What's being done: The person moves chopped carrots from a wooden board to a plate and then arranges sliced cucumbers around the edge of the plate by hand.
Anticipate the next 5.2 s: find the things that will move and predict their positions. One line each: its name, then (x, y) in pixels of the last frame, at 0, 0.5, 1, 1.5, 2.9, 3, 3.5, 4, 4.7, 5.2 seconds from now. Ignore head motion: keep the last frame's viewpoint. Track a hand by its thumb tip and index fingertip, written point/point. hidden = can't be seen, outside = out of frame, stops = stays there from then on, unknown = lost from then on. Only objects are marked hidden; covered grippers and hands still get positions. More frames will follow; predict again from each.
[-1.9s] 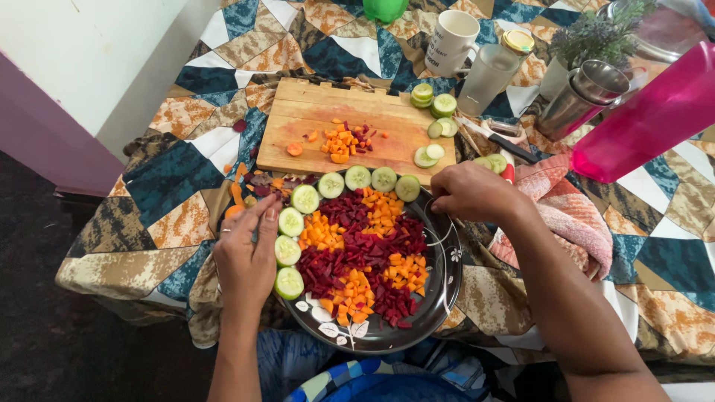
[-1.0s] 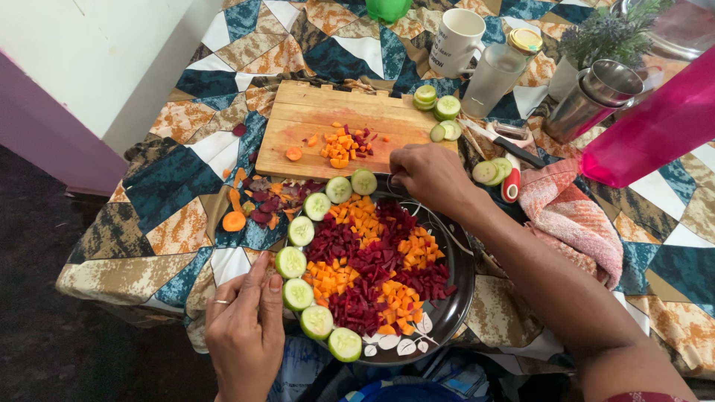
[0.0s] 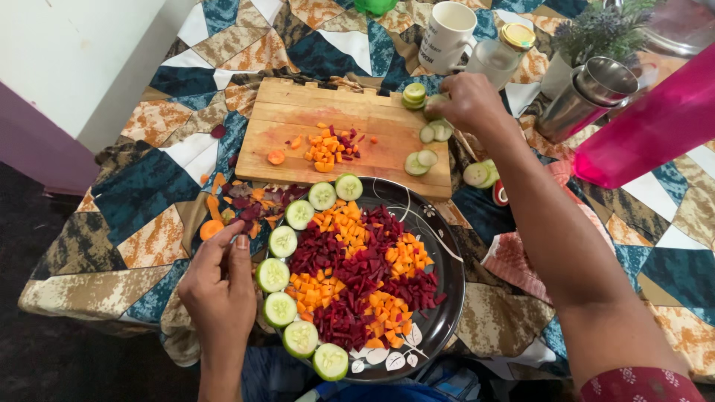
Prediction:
cucumber slice: (435, 105) (438, 100) (440, 103) (407, 142) (397, 169) stops
right hand: (429, 110)/(443, 96) (434, 112)/(442, 85) (434, 115)/(438, 92) (412, 135)/(403, 121) (394, 199)/(391, 195) (390, 179)/(388, 175) (347, 136)/(336, 129) (348, 144)/(336, 134) (349, 147)/(343, 138) (361, 139)/(356, 136)

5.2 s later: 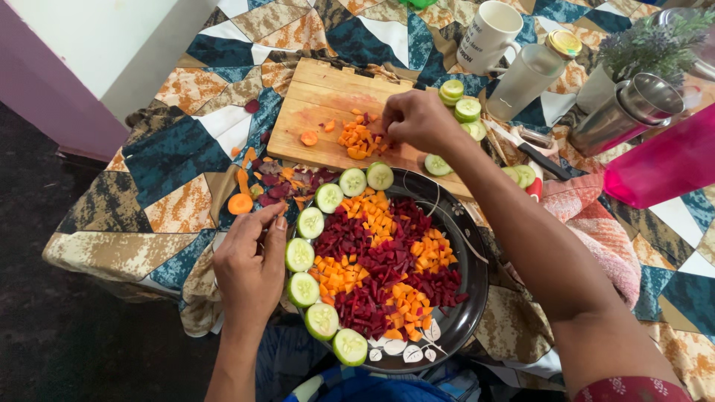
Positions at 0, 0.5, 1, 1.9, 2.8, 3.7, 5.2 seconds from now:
pinch of chopped beetroot: (389, 134) (407, 185) (403, 197) (402, 207) (402, 207) hidden hidden
right hand: (393, 131)/(388, 128) (413, 190)/(407, 182) (407, 193)/(402, 186) (416, 202)/(395, 198) (423, 189)/(408, 185) (383, 116)/(380, 113) (392, 127)/(391, 124)

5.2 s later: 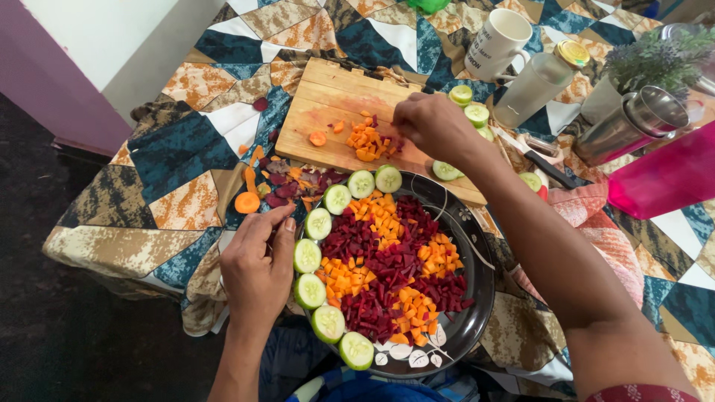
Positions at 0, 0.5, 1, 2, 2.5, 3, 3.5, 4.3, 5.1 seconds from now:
cucumber slice: (446, 170) (446, 170) (446, 170) (446, 170) (446, 170) (452, 163) (435, 168) (424, 184) (420, 184)
right hand: (400, 128)/(399, 125) (405, 197)/(405, 190) (413, 192)/(404, 186) (420, 194)/(401, 190) (486, 133)/(475, 122) (448, 169)/(446, 150) (438, 159)/(431, 151) (418, 173)/(414, 166) (473, 127)/(465, 118)

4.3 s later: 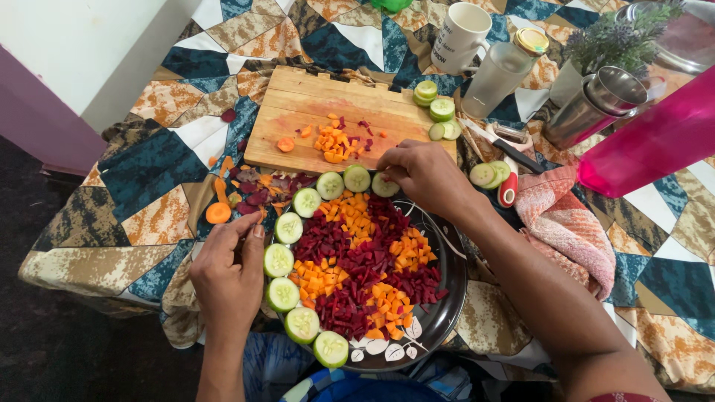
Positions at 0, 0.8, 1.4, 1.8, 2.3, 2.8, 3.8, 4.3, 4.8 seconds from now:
cucumber slice: (385, 184) (323, 187) stops
left hand: (258, 228)/(255, 217) (257, 232)/(254, 219) (261, 229)/(258, 218) (259, 228)/(258, 219) (254, 226)/(254, 215) (256, 227)/(254, 216) (242, 222)/(249, 219) (244, 225)/(247, 222) (245, 230)/(247, 223)
right hand: (387, 173)/(383, 167) (434, 125)/(425, 117) (454, 131)/(440, 124) (438, 204)/(446, 194) (415, 191)/(411, 183) (395, 182)/(389, 175) (378, 169)/(367, 162) (409, 128)/(402, 120) (375, 142)/(361, 122)

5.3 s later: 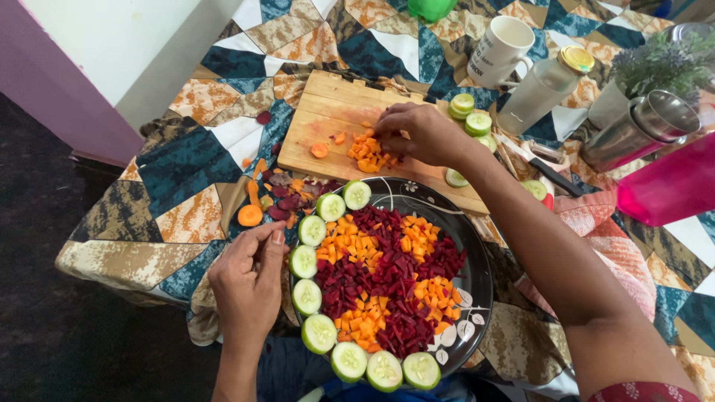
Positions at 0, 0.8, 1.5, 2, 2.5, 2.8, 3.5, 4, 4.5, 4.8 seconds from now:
pinch of chopped beetroot: (385, 145) (406, 146) (397, 156) (395, 156) (390, 149) (394, 150) (398, 188) (384, 198) (385, 205) (379, 213)
right hand: (390, 145)/(375, 129) (410, 135)/(399, 126) (404, 150)/(393, 151) (393, 160)/(392, 157) (397, 155)/(392, 149) (400, 152)/(394, 148) (405, 193)/(397, 186) (388, 196)/(385, 192) (391, 198)/(389, 191) (405, 202)/(381, 198)

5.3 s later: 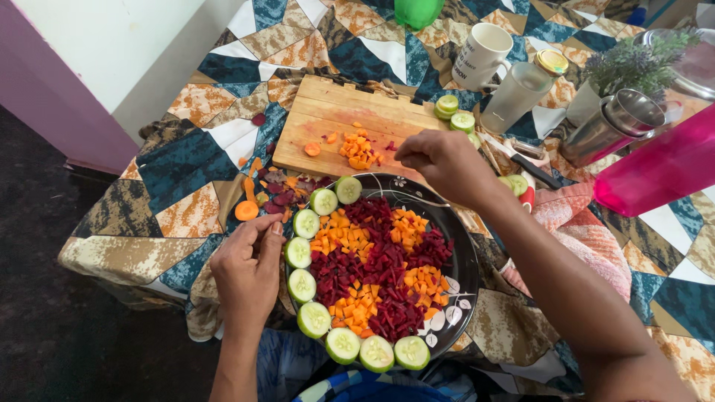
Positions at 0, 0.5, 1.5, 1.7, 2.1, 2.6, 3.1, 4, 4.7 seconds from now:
small beetroot bits: (391, 145) (391, 145) (391, 145) (391, 145) (391, 145) (391, 145) (389, 149) (378, 192) (383, 193)
right hand: (404, 167)/(397, 159) (387, 210)/(374, 207) (398, 201)/(390, 200) (396, 204)/(389, 202) (396, 208)/(373, 204) (405, 144)/(392, 136) (397, 147)/(393, 148) (383, 197)/(378, 192) (387, 190)/(385, 187)

